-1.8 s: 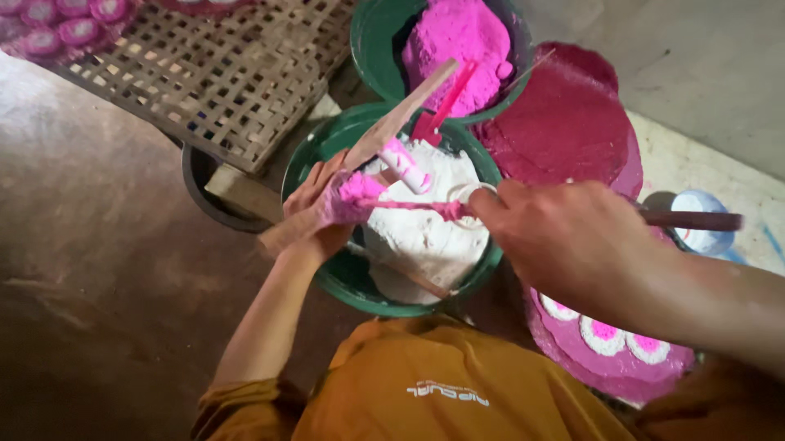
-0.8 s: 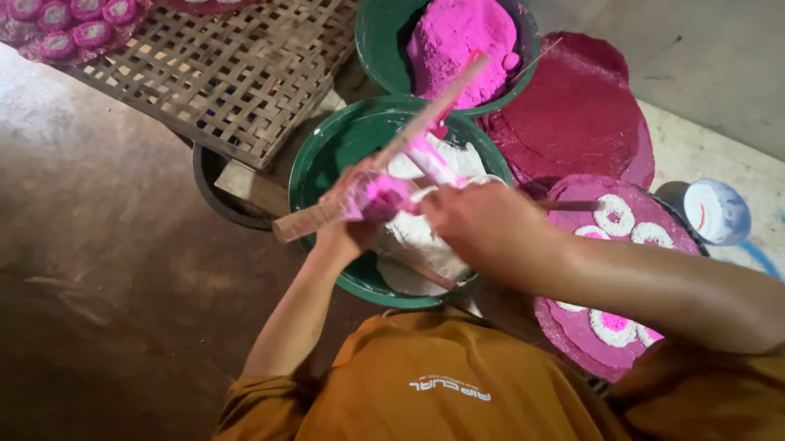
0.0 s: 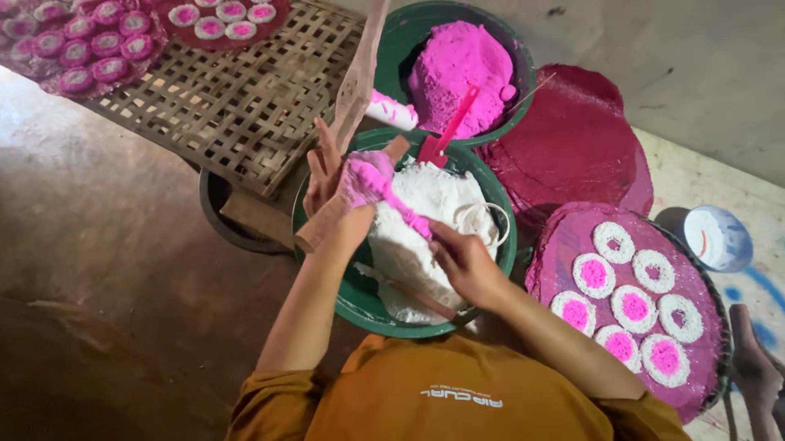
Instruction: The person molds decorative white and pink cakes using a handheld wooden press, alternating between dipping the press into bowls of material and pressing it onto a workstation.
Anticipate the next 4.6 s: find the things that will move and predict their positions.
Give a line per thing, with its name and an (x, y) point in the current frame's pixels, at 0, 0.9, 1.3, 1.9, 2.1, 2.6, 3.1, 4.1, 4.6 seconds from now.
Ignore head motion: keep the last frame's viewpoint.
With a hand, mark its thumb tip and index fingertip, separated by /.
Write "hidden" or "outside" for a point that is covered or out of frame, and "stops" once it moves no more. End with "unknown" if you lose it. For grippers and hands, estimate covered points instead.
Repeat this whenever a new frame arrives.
wooden press with pink dough stains: (359, 172) (370, 171) (339, 162) (488, 225) (500, 270) (592, 338) outside outside (764, 377)
wood-handled knife coated in pink dough: (426, 228) (459, 143) (469, 114) (467, 86) (467, 86) (467, 86) (467, 86) hidden hidden
round woven tray lined with pink mesh: (628, 312) (628, 312) (628, 312) (628, 312) (628, 312) (628, 312) (647, 324) (672, 307) (672, 307)
left hand: (371, 174)/(331, 135) (395, 215)/(397, 192) (375, 197)/(368, 173) (464, 275)/(479, 245) (465, 322)/(475, 272) (568, 341)/(560, 323) (586, 369)/(544, 310) (698, 228)/(732, 222) (694, 301)/(738, 284)
right hand: (433, 246)/(423, 220) (502, 169)/(491, 145) (523, 163)/(509, 141) (600, 175)/(574, 87) (586, 289)/(635, 201) (647, 409)/(675, 312) outside outside/(747, 425) outside/(758, 433)

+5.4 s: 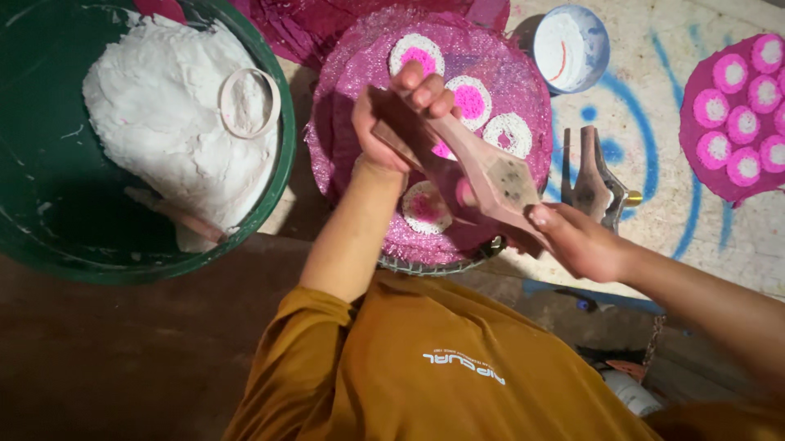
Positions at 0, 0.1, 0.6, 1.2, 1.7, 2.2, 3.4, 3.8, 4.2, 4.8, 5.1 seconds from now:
wooden press with pink dough stains: (478, 184) (478, 188) (547, 177) (592, 157) (576, 144) (565, 18) outside stops
pink mesh sheet with eight white-rimmed cakes: (435, 141) (435, 141) (435, 141) (435, 141) (435, 141) (435, 141) (433, 159) (428, 155) (560, 166) (727, 225) (743, 214)
left hand: (357, 88)/(405, 90) (359, 82)/(408, 87) (452, 62)/(491, 66) (497, 20)/(546, 32) (498, 23)/(531, 34) outside (351, 186)/(354, 153) (350, 182)/(361, 136) (506, 148)/(554, 108) (727, 194)/(752, 179) (630, 226)/(653, 200)
right hand: (539, 214)/(526, 243) (538, 214)/(534, 241) (589, 207)/(556, 237) (650, 188)/(585, 211) (611, 177)/(582, 212) (606, 74)/(553, 97) (532, 113)/(541, 99) (542, 107)/(548, 93) (738, 180)/(740, 178) outside (744, 286)/(760, 277)

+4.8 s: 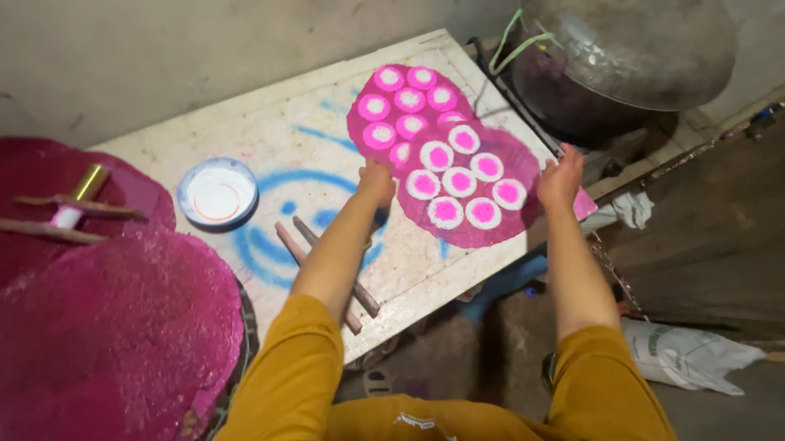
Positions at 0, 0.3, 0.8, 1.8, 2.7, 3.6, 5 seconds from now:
wooden press with white dough stains: (337, 269) (337, 269) (337, 269) (337, 269) (324, 250) (35, 423) (65, 403)
white ring mold: outside outside outside outside (115, 401) stops
round woven tray lined with pink mesh: (116, 343) (116, 343) (157, 323) (175, 304) stops
left hand: (400, 179)/(405, 159) (304, 269)/(303, 239) (70, 434)/(31, 438) (130, 438)/(139, 422) (107, 432)/(5, 435) outside outside
right hand: (548, 157)/(559, 141) (472, 226)/(475, 211) (299, 266)/(301, 237) outside (326, 279)/(342, 235) (131, 355)/(196, 383) (152, 346)/(204, 344)

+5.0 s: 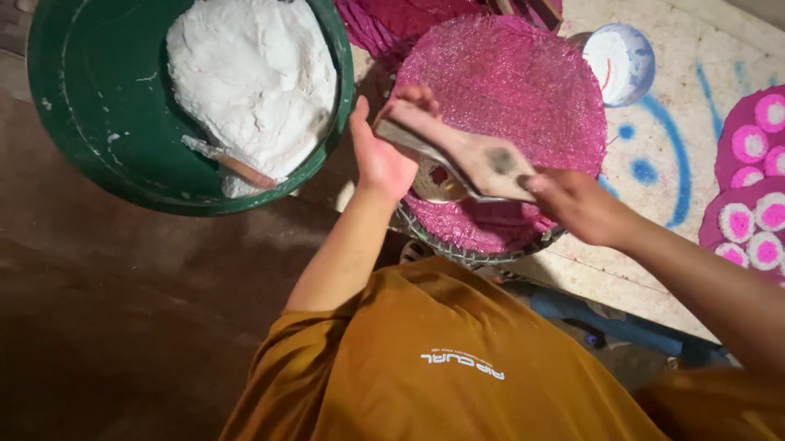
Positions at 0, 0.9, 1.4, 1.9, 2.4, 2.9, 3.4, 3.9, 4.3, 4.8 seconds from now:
wooden press with white dough stains: (472, 165) (635, 185) outside (15, 340) outside outside outside outside outside outside
wood-handled knife coated in white dough: (231, 163) (231, 163) (231, 163) (208, 155) (185, 147) (175, 102) (235, 173) (198, 152) (117, 84) (110, 117)
white ring mold: (437, 181) (442, 104) (446, 110) stops
left hand: (360, 99)/(406, 103) (506, 195)/(515, 114) (512, 339)/(538, 314) (171, 257)/(213, 222) (40, 84)/outside (49, 77)/outside (49, 82)/outside (29, 79)/outside (113, 114)/(39, 43) (90, 87)/(133, 64)
right hand: (536, 178)/(537, 204) (621, 258)/(589, 250) (641, 415)/(624, 339) (385, 109)/(374, 112) (227, 171)/(233, 166) (205, 112)/(209, 111) (271, 190)/(262, 174) (219, 162)/(231, 159) (142, 91)/(154, 82) (192, 141)/(183, 117)

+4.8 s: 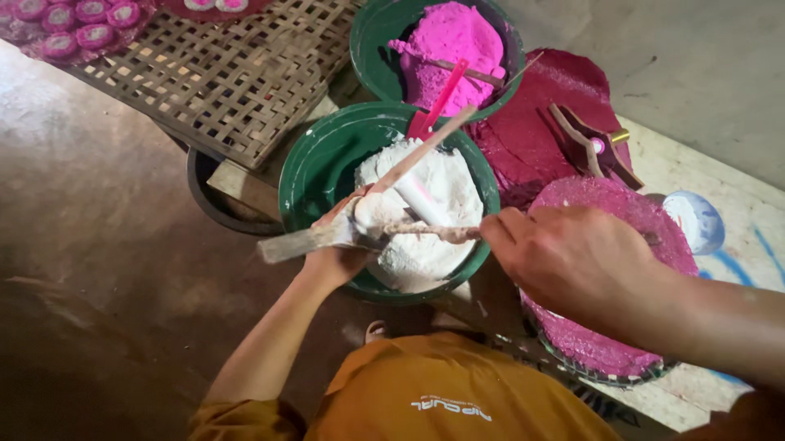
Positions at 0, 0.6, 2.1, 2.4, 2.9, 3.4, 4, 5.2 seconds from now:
wooden press with white dough stains: (368, 214) (389, 221) (354, 171) (314, 143) (518, 275) (581, 372) (724, 296) (671, 310)
wood-handled knife coated in white dough: (442, 230) (434, 229) (421, 180) (403, 245) (379, 245) stops
round woven tray lined with pink mesh: (607, 279) (607, 279) (607, 279) (607, 279) (607, 279) (607, 279) (590, 267) (629, 259)
left hand: (373, 201)/(386, 187) (398, 233)/(388, 194) (371, 187)/(349, 145) (325, 153)/(308, 132) (462, 312)/(489, 283) (570, 376)/(587, 347) (540, 233)/(539, 197) (602, 222)/(650, 205)
right hand: (504, 253)/(496, 237) (476, 247)/(464, 233) (443, 218)/(434, 200) (428, 262)/(417, 244) (617, 254)/(607, 170) (640, 419)/(687, 391) (710, 379)/(678, 320) (726, 337)/(642, 352)

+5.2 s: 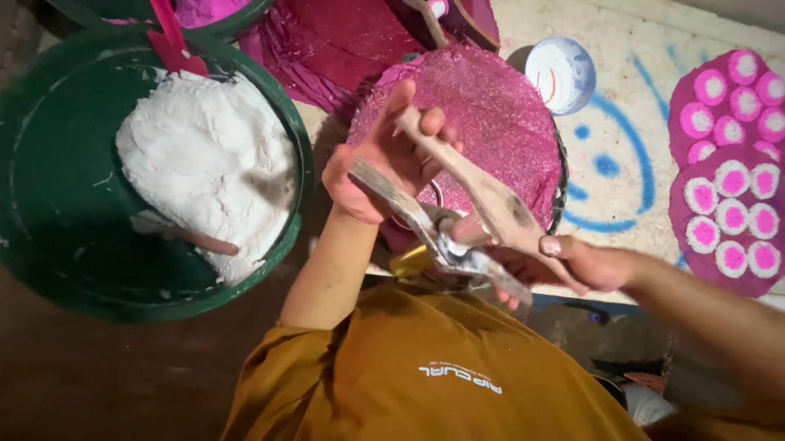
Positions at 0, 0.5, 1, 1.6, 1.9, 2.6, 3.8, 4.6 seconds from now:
wooden press with white dough stains: (472, 227) (465, 181) (440, 184) (426, 173) (478, 180) (614, 169) (402, 116) (409, 117)
white ring mold: (423, 200) (423, 200) (423, 200) (423, 200) (423, 200) (420, 187) (387, 146) (387, 146)
left hand: (346, 147)/(404, 100) (350, 128)/(366, 86) (307, 119)/(336, 110) (297, 97)/(328, 96) (368, 115)/(402, 109) (420, 222)/(417, 143) (247, 55)/(290, 69) (284, 52)/(310, 67)
right hand: (541, 236)/(482, 261) (528, 186)/(517, 223) (487, 190)/(495, 237) (472, 194)/(476, 223) (536, 194)/(539, 235) (685, 221)/(581, 218) (443, 122)/(462, 160) (448, 118)/(473, 147)

